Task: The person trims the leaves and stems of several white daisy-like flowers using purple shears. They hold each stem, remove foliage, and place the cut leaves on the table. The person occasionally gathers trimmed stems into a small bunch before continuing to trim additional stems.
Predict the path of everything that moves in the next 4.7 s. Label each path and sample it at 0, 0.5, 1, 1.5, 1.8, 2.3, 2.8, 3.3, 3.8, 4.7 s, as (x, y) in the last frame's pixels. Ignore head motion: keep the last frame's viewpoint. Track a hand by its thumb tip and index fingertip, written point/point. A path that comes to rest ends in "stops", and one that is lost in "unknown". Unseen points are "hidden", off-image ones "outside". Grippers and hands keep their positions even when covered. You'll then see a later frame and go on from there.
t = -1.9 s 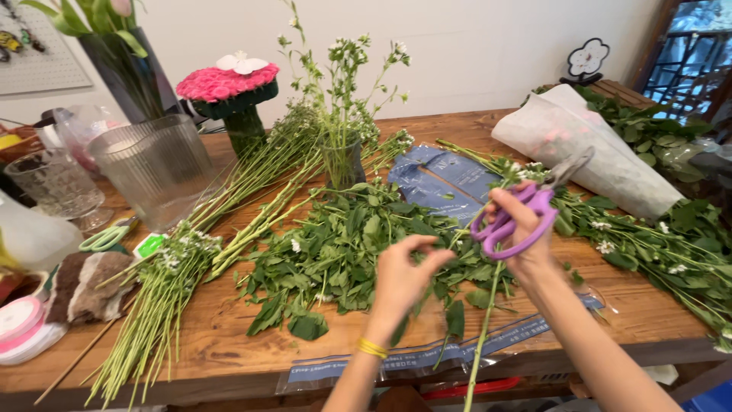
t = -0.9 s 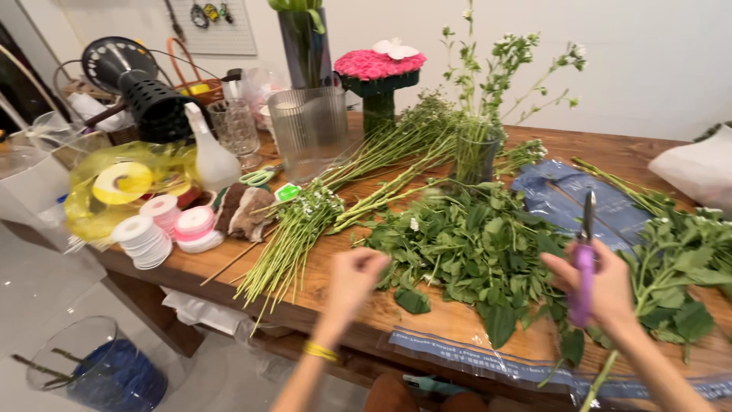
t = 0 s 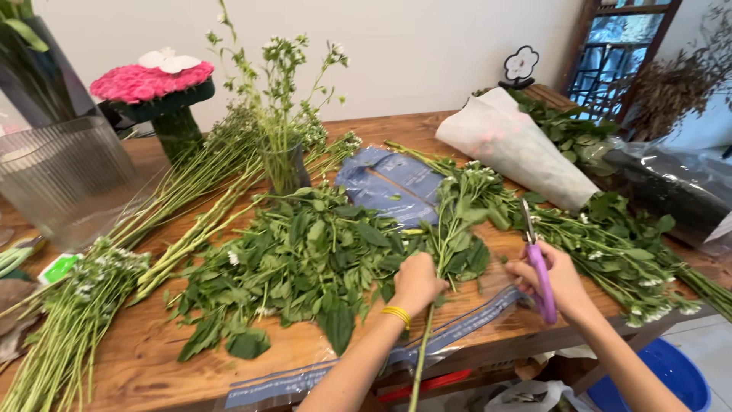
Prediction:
purple-handled shears: (535, 261) (495, 287) (506, 284) (517, 261) (452, 297) (308, 298) outside outside outside outside
long branching white daisy stem: (441, 254) (455, 206) (474, 206) (494, 203) (419, 162) (94, 359) outside outside outside outside
left hand: (449, 288)/(430, 282) (465, 236)/(472, 241) (482, 224)/(467, 222) (422, 249)/(420, 221) (431, 196)/(435, 193) outside outside outside outside outside
right hand: (506, 266)/(521, 263) (460, 288)/(473, 280) (472, 278)/(489, 269) (476, 254)/(497, 249) (418, 287)/(436, 278) (278, 304)/(268, 268) outside outside outside outside

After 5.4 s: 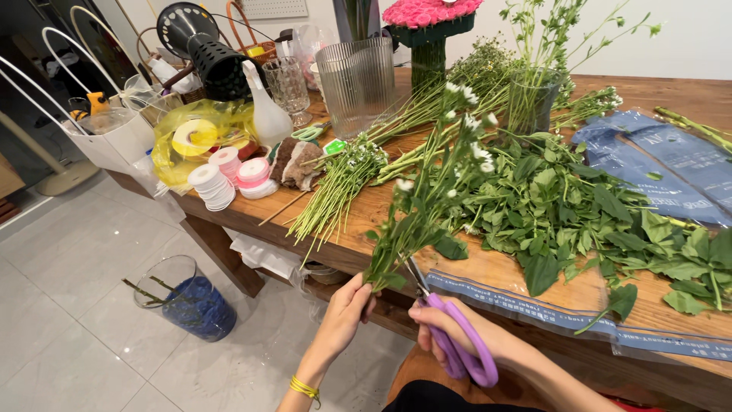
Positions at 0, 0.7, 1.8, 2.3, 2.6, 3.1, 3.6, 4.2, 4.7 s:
purple-handled shears: (441, 320) (463, 306) (517, 259) (456, 241) (434, 258) (426, 272) (452, 263) (504, 266) (477, 285)
long branching white daisy stem: (406, 235) (412, 237) (378, 200) (351, 244) (353, 277) (361, 272) (370, 250) (372, 237) (390, 255)
left hand: (370, 283)/(377, 299) (371, 283)/(365, 294) (375, 264)/(378, 246) (348, 292)/(341, 293) (337, 299)/(333, 301) (342, 300)/(340, 302) (359, 308)/(335, 309) (342, 281)/(344, 306) (352, 292)/(347, 320)
right hand: (410, 309)/(424, 346) (428, 295)/(434, 321) (488, 242)/(493, 266) (426, 244)/(419, 227) (401, 273)/(393, 248) (394, 286)/(384, 269) (424, 271)/(414, 258) (483, 261)/(478, 270) (458, 283)/(453, 300)

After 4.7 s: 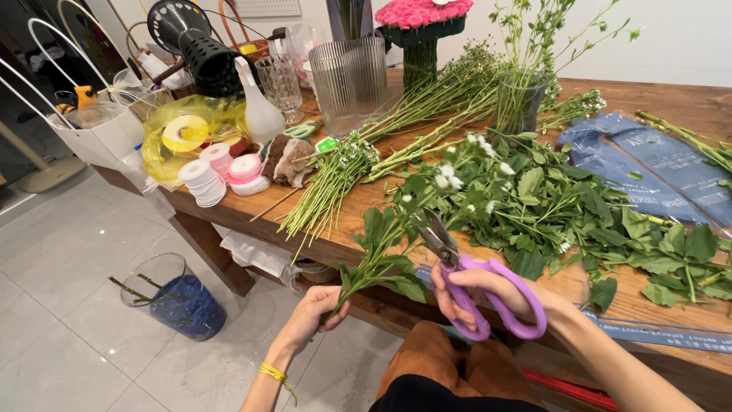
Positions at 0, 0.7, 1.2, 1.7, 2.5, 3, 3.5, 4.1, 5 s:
purple-handled shears: (469, 278) (460, 300) (479, 281) (495, 275) (543, 225) (507, 236) (512, 240) (509, 243) (488, 259)
long branching white daisy stem: (383, 252) (375, 236) (389, 233) (397, 223) (337, 202) (270, 237) (285, 268) (276, 255) (269, 181)
left hand: (345, 288)/(340, 316) (343, 277)/(340, 301) (355, 271)/(348, 295) (357, 258)/(342, 277) (337, 258)/(336, 248) (272, 289)/(262, 298) (269, 303)/(268, 281) (263, 300)/(264, 301) (316, 242)/(312, 240)
right hand: (450, 276)/(445, 294) (450, 276)/(438, 310) (472, 250)/(455, 283) (484, 246)/(475, 276) (527, 201)/(522, 218) (488, 218)/(485, 234) (495, 220)/(493, 237) (491, 223)/(488, 241) (460, 265)/(452, 254)

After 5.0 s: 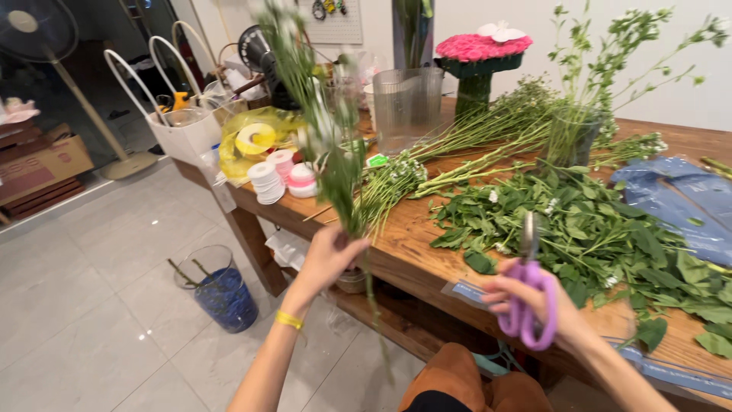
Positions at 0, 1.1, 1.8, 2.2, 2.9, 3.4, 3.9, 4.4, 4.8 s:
purple-handled shears: (528, 280) outside outside outside outside outside outside outside outside
long branching white daisy stem: (337, 183) (697, 215) outside outside outside outside outside outside outside
left hand: (370, 241)/(366, 240) (650, 216)/(629, 196) outside outside outside outside outside outside outside
right hand: (501, 282)/(493, 272) (697, 317)/(693, 321) outside outside outside outside outside outside outside

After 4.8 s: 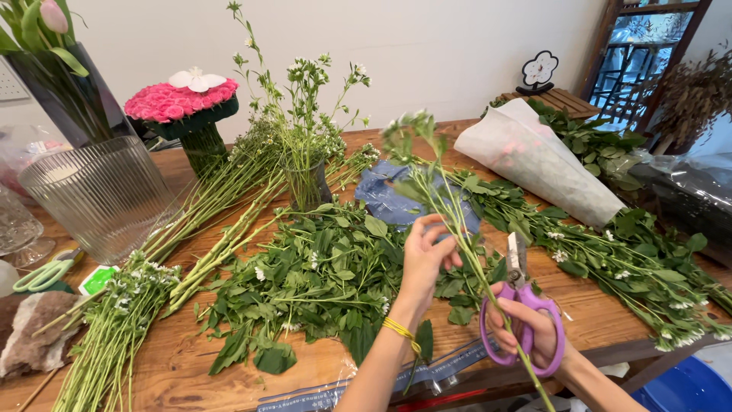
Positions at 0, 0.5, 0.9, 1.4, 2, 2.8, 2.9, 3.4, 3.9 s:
purple-handled shears: (522, 304) (529, 303) (525, 306) (515, 304) (502, 298) (499, 304) (500, 302) (500, 306) (495, 310)
long branching white daisy stem: (463, 240) (471, 239) (464, 246) (465, 247) (453, 246) (452, 255) (453, 255) (446, 248) (443, 255)
left hand: (457, 238)/(448, 221) (453, 247)/(457, 226) (446, 244)/(452, 235) (451, 262)/(458, 271) (398, 225)/(404, 220) (410, 235)/(408, 237) (404, 235)/(404, 240) (397, 235)/(395, 232) (408, 228)/(398, 216)
right hand: (499, 302)/(489, 296) (507, 301)/(502, 299) (507, 307)/(518, 325) (489, 302)/(503, 322) (477, 302)/(490, 322) (469, 310)/(464, 303) (471, 307)/(464, 301) (471, 310)/(469, 301) (466, 314)/(468, 306)

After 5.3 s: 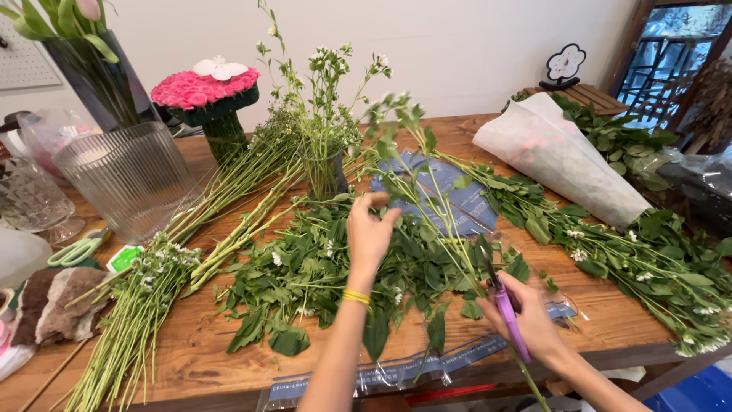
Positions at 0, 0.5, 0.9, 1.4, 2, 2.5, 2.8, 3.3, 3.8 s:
purple-handled shears: (503, 303) (501, 302) (506, 297) (497, 292) (508, 286) (520, 285) (519, 292) (515, 300) (522, 284)
long branching white daisy stem: (457, 246) (449, 240) (466, 236) (458, 239) (455, 237) (460, 236) (458, 226) (447, 231) (453, 228)
left hand: (400, 211)/(390, 196) (414, 217)/(412, 209) (417, 198)/(389, 164) (400, 193)/(396, 195) (408, 194)/(401, 180) (422, 196)/(416, 182) (398, 198)/(404, 194) (383, 172)/(375, 175) (308, 166)/(315, 164)
right hand: (476, 302)/(478, 293) (474, 300)/(473, 291) (480, 289)/(481, 282) (472, 285)/(474, 275) (482, 287)/(479, 277) (491, 289)/(486, 278) (487, 295)/(487, 285) (482, 301)/(485, 292) (492, 291)/(488, 289)

